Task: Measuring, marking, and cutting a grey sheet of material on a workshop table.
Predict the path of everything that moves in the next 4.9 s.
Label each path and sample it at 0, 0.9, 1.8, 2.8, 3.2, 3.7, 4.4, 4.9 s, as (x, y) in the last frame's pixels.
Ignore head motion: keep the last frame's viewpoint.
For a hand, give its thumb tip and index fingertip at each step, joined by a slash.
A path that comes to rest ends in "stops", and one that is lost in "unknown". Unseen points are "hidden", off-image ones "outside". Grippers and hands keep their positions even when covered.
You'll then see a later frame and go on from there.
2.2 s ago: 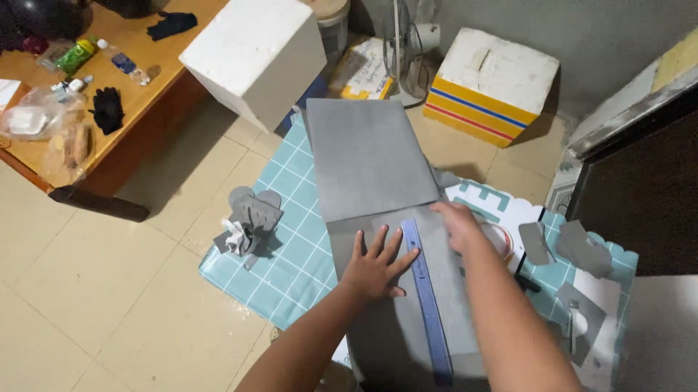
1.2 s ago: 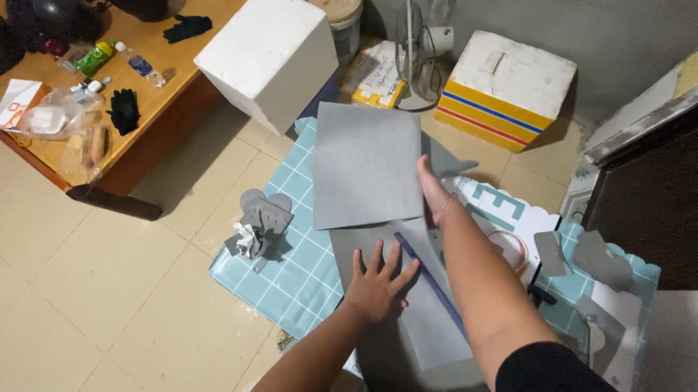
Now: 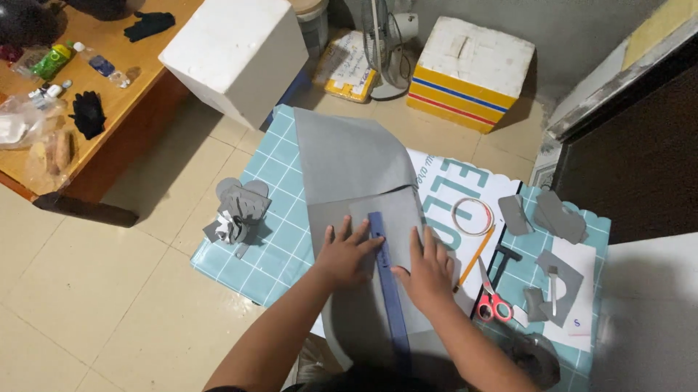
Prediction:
large grey sheet: (360, 212) (359, 211) (356, 208) (347, 219) (348, 219) (341, 214) (340, 215) (348, 220)
blue plastic ruler: (389, 285) (389, 285) (358, 257) (446, 251) stops
small grey rectangular piece: (395, 267) (387, 262) (392, 250) (398, 259) (401, 259) (357, 259) (355, 269) (357, 278)
left hand: (369, 278)/(383, 238) (339, 210)/(337, 184) (304, 186)/(300, 196) (289, 188)/(286, 190) (293, 190)/(287, 193) (290, 189)/(285, 190) (380, 270)/(393, 237) (363, 280)/(389, 238)
right hand: (394, 267)/(416, 230) (368, 304)/(388, 245) (364, 271)/(372, 265) (361, 284)/(396, 262) (384, 271)/(392, 269) (347, 280)/(345, 267) (364, 298)/(362, 284) (376, 335)/(392, 286)

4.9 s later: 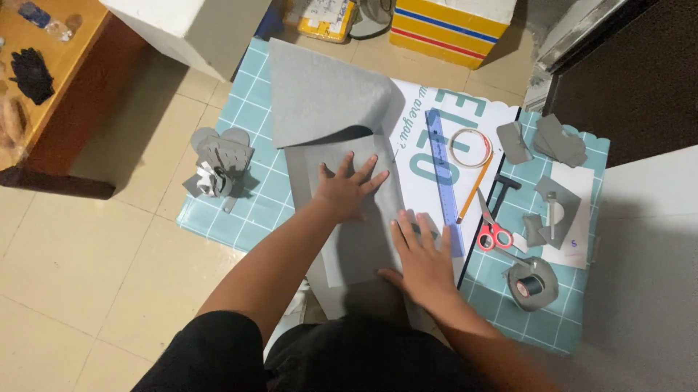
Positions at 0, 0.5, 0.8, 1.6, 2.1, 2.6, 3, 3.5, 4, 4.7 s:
blue plastic ruler: (445, 182) (445, 183) (444, 182) (390, 224) (379, 219) (378, 210) (381, 215) (384, 210) stops
left hand: (361, 220)/(385, 174) (364, 220)/(381, 177) (364, 216)/(377, 181) (367, 219)/(354, 167) (365, 219)/(372, 179) (374, 214)/(369, 168) (374, 223)/(372, 174) (385, 219)/(378, 166) (385, 222)/(378, 168) (382, 213)/(375, 161)
right hand: (379, 271)/(392, 222) (434, 223)/(455, 220) (447, 223)/(459, 223) (407, 265)/(412, 260) (385, 263)/(404, 258) (394, 257)/(391, 227) (397, 243)/(393, 211) (403, 253)/(391, 211) (397, 258)/(387, 214) (390, 197)/(385, 160)

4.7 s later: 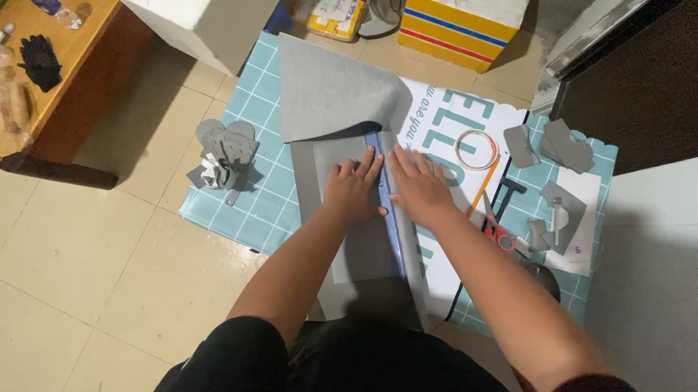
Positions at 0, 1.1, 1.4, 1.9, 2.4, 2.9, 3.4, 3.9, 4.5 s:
left hand: (386, 211)/(380, 159) (385, 215)/(372, 162) (386, 217)/(375, 157) (387, 214)/(375, 159) (390, 233)/(378, 156) stops
right hand: (394, 195)/(390, 157) (391, 203)/(380, 160) (392, 201)/(382, 160) (394, 278)/(401, 245) (415, 321)/(411, 284) (417, 318)/(409, 281) (410, 319)/(407, 281) (417, 320)/(407, 285) (416, 317)/(409, 287)

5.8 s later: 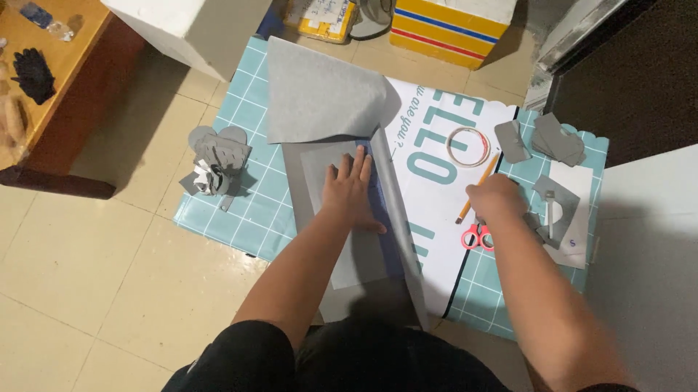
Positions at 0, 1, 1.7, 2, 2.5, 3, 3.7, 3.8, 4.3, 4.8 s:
orange pencil: (478, 188) (378, 150) (385, 177) (401, 230) (416, 287) (434, 225) (417, 193) (408, 186) (387, 165) (386, 163)
right hand: (468, 192)/(479, 198) (391, 160)/(391, 168) (403, 197)/(402, 200) (418, 253)/(418, 255) (436, 320)/(431, 308) (449, 255)/(437, 225) (411, 193)/(406, 179) (405, 187)/(398, 173) (387, 171)/(383, 157) (384, 169)/(381, 156)

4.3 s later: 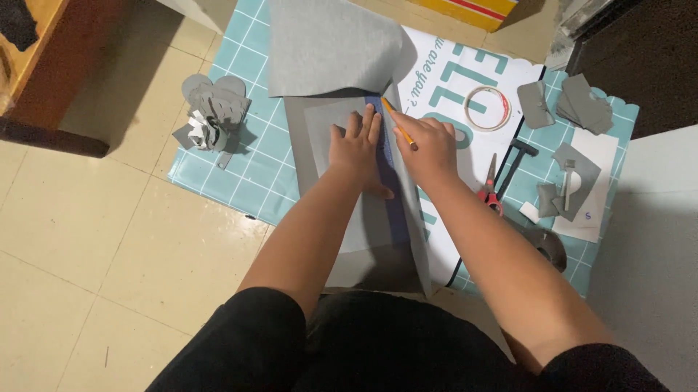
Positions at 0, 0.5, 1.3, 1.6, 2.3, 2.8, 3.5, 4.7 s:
blue plastic ruler: (389, 170) (390, 170) (389, 171) (389, 172) (390, 173) (378, 173) (377, 170) (465, 165)
orange pencil: (399, 123) (398, 121) (435, 249) (439, 268) (442, 281) (473, 212) (460, 191) (460, 191)
left hand: (391, 197)/(377, 118) (391, 199)/(377, 119) (393, 200)/(376, 120) (391, 200)/(378, 117) (392, 201)/(378, 118) (382, 202)/(368, 122) (380, 203)/(365, 123) (376, 212)/(396, 136)
right hand: (398, 130)/(395, 114) (395, 128)/(392, 114) (430, 254)/(423, 237) (438, 276)/(428, 256) (437, 288)/(430, 265) (475, 230)/(469, 206) (381, 235)/(411, 220) (472, 215)/(486, 211)

